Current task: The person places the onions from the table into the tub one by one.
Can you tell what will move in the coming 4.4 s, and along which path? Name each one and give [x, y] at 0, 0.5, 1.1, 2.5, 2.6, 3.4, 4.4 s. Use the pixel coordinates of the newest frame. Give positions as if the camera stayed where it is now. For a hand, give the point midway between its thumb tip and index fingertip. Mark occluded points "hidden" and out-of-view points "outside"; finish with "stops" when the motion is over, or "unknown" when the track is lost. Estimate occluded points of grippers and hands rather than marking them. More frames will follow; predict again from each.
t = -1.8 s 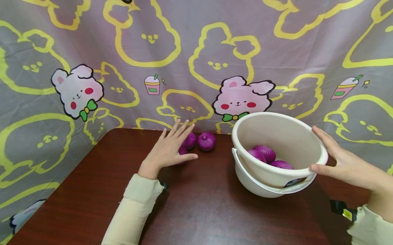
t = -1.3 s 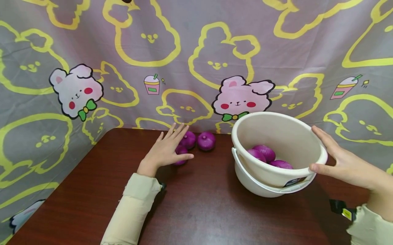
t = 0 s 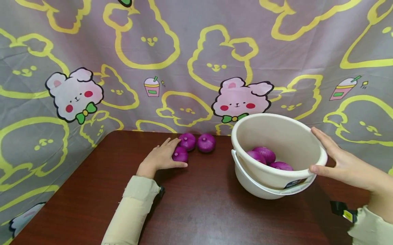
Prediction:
purple onion: [179, 156] [180, 156] [179, 157] [176, 154] [175, 153] [173, 150] [171, 147]

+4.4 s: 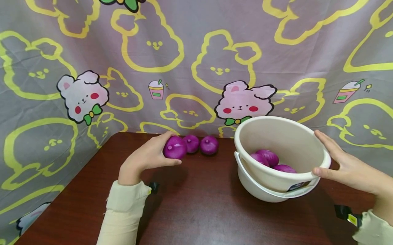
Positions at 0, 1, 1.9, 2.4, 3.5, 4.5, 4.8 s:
purple onion: [175, 148] [172, 148] [176, 147] [180, 148] [198, 144] [216, 141] [223, 142]
left hand: [179, 151] [177, 151] [181, 151] [186, 150] [203, 146] [222, 145] [230, 145]

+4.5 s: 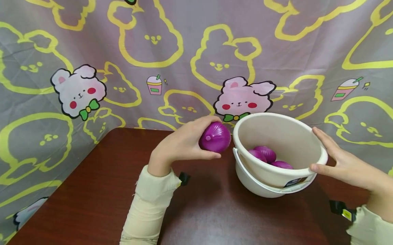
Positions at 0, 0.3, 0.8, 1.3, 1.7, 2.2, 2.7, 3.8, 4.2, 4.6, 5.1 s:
purple onion: [216, 137] [223, 138] [234, 137] [247, 139] [257, 140] [265, 142] [267, 143] [288, 165] stops
left hand: [222, 141] [229, 141] [241, 140] [253, 142] [264, 143] [271, 145] [273, 147] [269, 148] [266, 151] [261, 151] [251, 147]

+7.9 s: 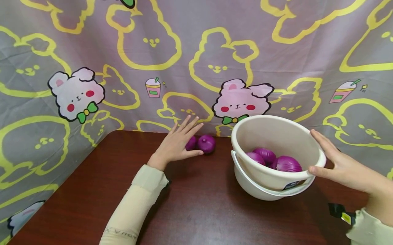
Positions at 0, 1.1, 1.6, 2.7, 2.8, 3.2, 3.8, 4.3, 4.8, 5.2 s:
purple onion: [189, 142] [189, 142] [189, 142] [188, 142] [189, 142] [188, 144] [186, 148] [187, 151] [185, 150] [184, 148]

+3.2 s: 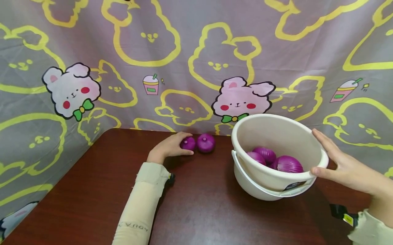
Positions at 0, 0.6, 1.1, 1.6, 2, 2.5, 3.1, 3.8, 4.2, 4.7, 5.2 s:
purple onion: [188, 144] [186, 148] [187, 150] [186, 149] [184, 148] [182, 145] [178, 142] [174, 138] stops
left hand: [192, 144] [189, 147] [190, 150] [188, 149] [187, 147] [185, 145] [180, 142] [177, 138] stops

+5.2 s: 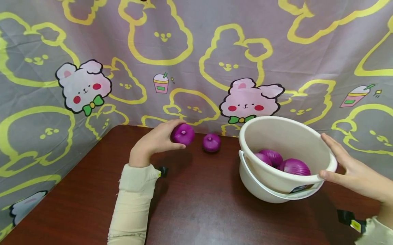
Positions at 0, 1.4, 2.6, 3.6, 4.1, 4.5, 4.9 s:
purple onion: [183, 135] [189, 134] [200, 137] [210, 135] [217, 133] [222, 132] [230, 133]
left hand: [186, 136] [192, 136] [202, 138] [213, 135] [221, 134] [225, 134] [234, 134]

